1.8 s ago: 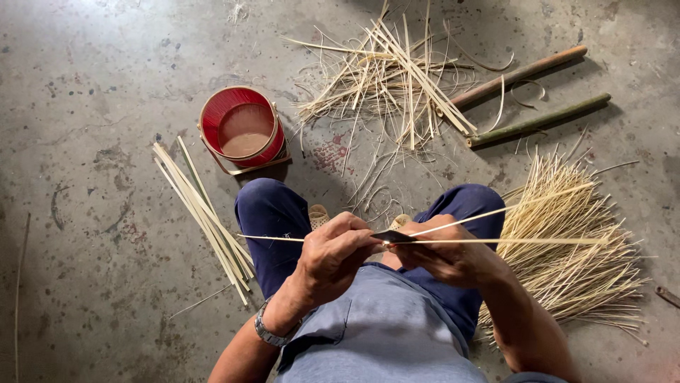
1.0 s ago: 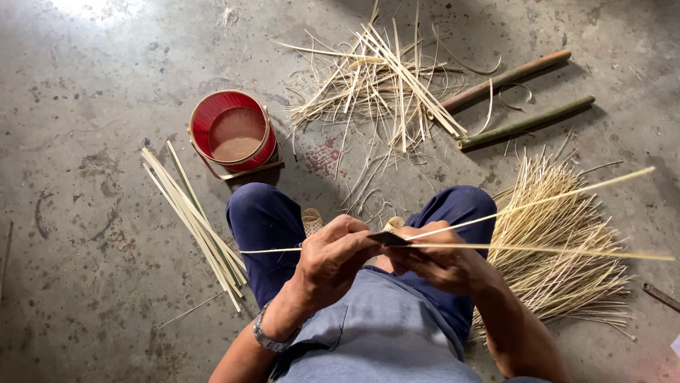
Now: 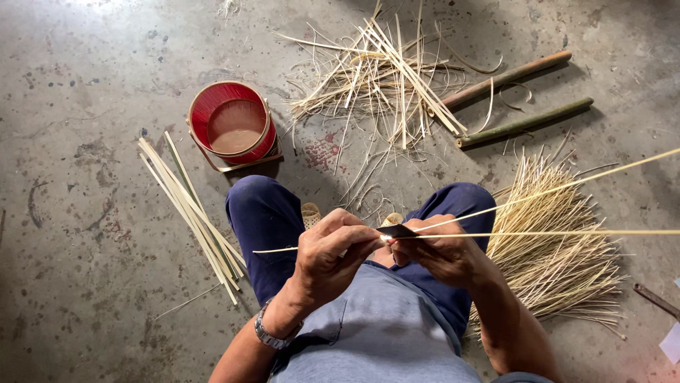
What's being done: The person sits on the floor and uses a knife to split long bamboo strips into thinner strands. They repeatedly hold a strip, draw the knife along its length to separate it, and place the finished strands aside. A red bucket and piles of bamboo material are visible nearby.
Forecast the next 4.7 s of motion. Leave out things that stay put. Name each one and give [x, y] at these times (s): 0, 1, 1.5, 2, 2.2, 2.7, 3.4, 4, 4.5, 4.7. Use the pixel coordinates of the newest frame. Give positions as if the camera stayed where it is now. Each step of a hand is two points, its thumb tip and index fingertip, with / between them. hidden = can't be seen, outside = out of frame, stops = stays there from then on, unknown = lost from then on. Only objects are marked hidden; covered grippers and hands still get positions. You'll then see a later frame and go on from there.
knife with wooden handle: [410, 236] [402, 234] [400, 231] [404, 230] [408, 230] [395, 233] [392, 233] [421, 231] [429, 213] [430, 215]
thin pale bamboo strip: [462, 235] [459, 226] [466, 226] [467, 218] [466, 220] [471, 222] [473, 210] [475, 207] [505, 146] [515, 166]
split-off bamboo strand: hidden hidden hidden hidden hidden hidden hidden hidden [446, 70] [424, 69]
left hand: [382, 243]/[378, 232] [376, 242]/[371, 228] [374, 239]/[370, 234] [363, 241]/[363, 228] [362, 242]/[359, 234] [373, 235]/[370, 225] [373, 238]/[370, 231] [363, 235]/[358, 228] [372, 225]/[374, 221] [368, 215]/[373, 217]
right hand: [397, 247]/[388, 243] [394, 246]/[388, 248] [390, 246]/[380, 242] [392, 242]/[381, 239] [398, 244]/[385, 238] [386, 245]/[371, 239] [385, 244]/[379, 248] [400, 237]/[390, 235] [410, 199]/[403, 199] [416, 198]/[406, 198]

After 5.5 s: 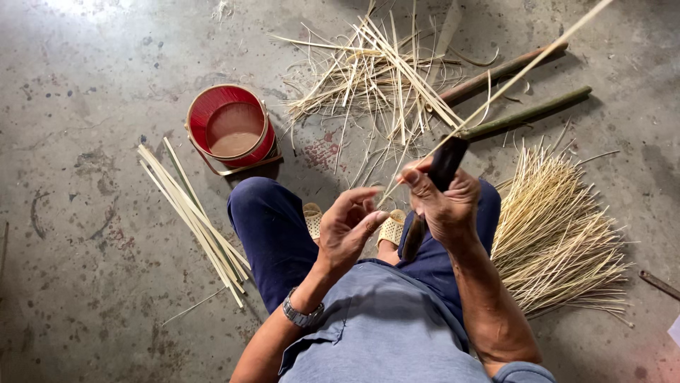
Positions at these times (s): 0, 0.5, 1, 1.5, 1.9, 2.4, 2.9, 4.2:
knife with wooden handle: [431, 194] [407, 204] [431, 196] [458, 190] [422, 93] [394, 218] [405, 219] [423, 234]
thin pale bamboo strip: [489, 102] [370, 192] [336, 176] [266, 190] [240, 176] [177, 124] [231, 148] [257, 214]
split-off bamboo strand: [436, 74] [410, 50] [376, 189] [381, 162] [451, 18] hidden hidden hidden
left hand: [379, 213]/[377, 194] [362, 203]/[364, 197] [336, 178]/[340, 169] [261, 173]/[256, 153] [265, 190]/[260, 170] [284, 172]/[281, 153] [277, 173]/[296, 174] [271, 213]/[287, 231]
right hand: [414, 177]/[409, 180] [384, 193]/[379, 193] [400, 183]/[400, 188] [426, 174]/[428, 180] [391, 103]/[398, 52] [364, 201]/[357, 208] [375, 209]/[373, 213] [392, 219]/[394, 226]

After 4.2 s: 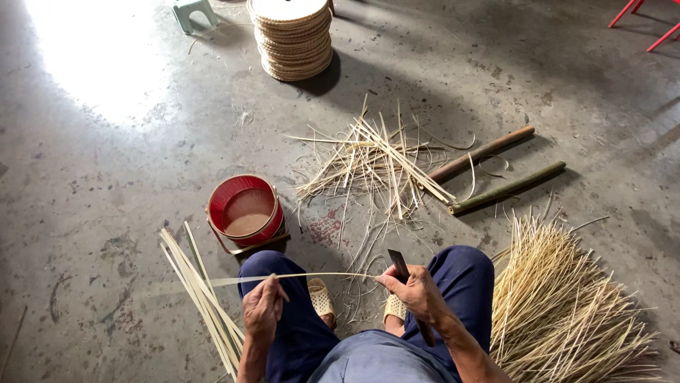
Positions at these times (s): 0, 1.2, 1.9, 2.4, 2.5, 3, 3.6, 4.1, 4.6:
knife with wooden handle: [411, 295] [418, 264] [442, 249] [489, 254] [494, 252] [499, 267] [567, 328] outside [527, 310]
thin pale bamboo strip: [255, 279] [240, 285] [267, 237] [318, 236] [320, 239] [346, 262] [569, 224] [548, 285] hidden
left hand: [269, 278]/[283, 296] [327, 263]/[330, 248] [227, 270]/[239, 234] [198, 245]/[194, 233] [193, 246]/[187, 234] [174, 249]/[162, 239] [269, 248]/[256, 234] [278, 255]/[271, 241] [248, 262]/[246, 255]
right hand: [381, 281]/[384, 288] [403, 239]/[391, 242] [434, 216]/[434, 220] [467, 231]/[466, 237] [470, 239]/[469, 240] [479, 271]/[478, 264] [550, 299]/[554, 301] [493, 347]/[496, 363] [533, 272]/[513, 270]

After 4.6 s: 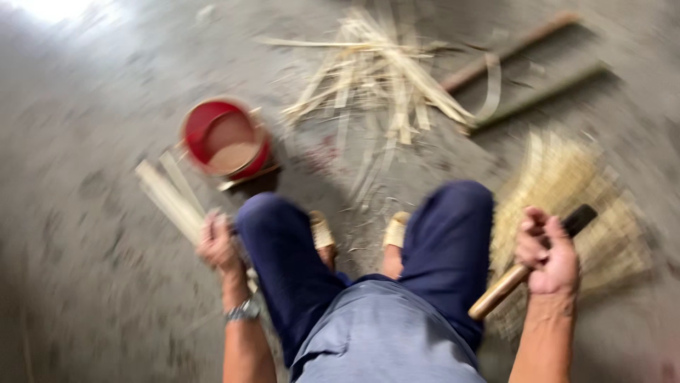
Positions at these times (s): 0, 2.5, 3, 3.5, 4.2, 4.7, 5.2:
knife with wooden handle: [531, 263] [379, 227] [378, 247] [388, 250] [392, 248] [398, 244] [411, 237]
green bamboo strip: hidden [194, 235] [194, 235] [194, 235] [206, 275] [204, 265] [171, 265]
left hand: [224, 217]/[220, 209] [225, 278]/[227, 280] [227, 274]/[228, 275] [216, 292]/[204, 298] [236, 281]/[227, 284] [225, 284]/[217, 294] [198, 283]/[195, 280]
right hand: [547, 222]/[523, 219] [352, 227]/[352, 230] [345, 238]/[340, 239] [356, 241]/[353, 242] [354, 253]/[355, 254] [334, 275]/[336, 275] [381, 229]/[381, 229]

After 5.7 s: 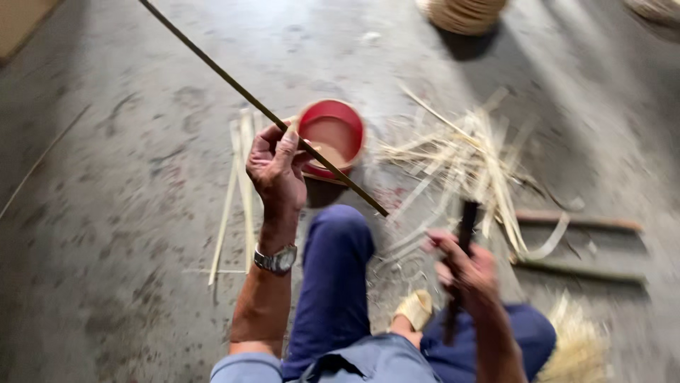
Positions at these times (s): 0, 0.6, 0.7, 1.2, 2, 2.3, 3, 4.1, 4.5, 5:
knife with wooden handle: [460, 271] [484, 323] [484, 328] [493, 349] outside outside outside outside outside outside
green bamboo strip: [260, 106] [375, 185] [377, 189] [396, 173] [474, 319] [472, 315] [469, 307] [462, 311] [460, 310] [497, 330]
left hand: [288, 132]/[288, 123] [270, 86]/[306, 84] [270, 72]/[299, 73] [410, 158]/[422, 146] outside/[520, 375] outside/[520, 376] outside outside/[507, 380] outside/[509, 371] [480, 334]/[500, 319]
right hand: [448, 241]/[433, 236] [471, 297]/[465, 301] [470, 304]/[464, 308] [506, 311]/[485, 305] outside outside outside outside/[501, 382] outside/[493, 378] outside/[545, 375]

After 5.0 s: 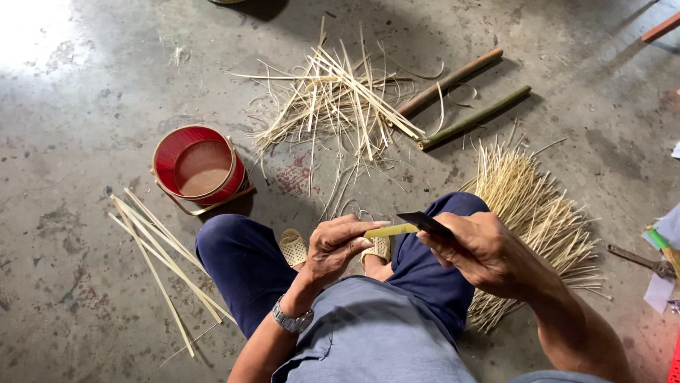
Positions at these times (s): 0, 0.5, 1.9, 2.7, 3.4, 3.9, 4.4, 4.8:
knife with wooden handle: [444, 233] [414, 223] [428, 205] [410, 210] [402, 200] [398, 204] [377, 225] [381, 241]
green bamboo strip: [391, 230] [415, 208] [427, 119] [418, 121] [407, 102] [406, 111] [386, 117] [403, 124]
left hand: [375, 244]/[382, 220] [388, 242]/[385, 226] [350, 218]/[353, 209] [362, 194]/[363, 191] [348, 211]/[350, 211] [337, 221]/[340, 218] [349, 217]/[346, 222] [347, 220]/[355, 228]
right hand: [429, 246]/[421, 239] [412, 236]/[400, 236] [404, 177]/[396, 187] [381, 179]/[379, 193] [372, 172]/[375, 184] [366, 180]/[369, 191] [349, 201]/[360, 201] [353, 214]/[354, 225]

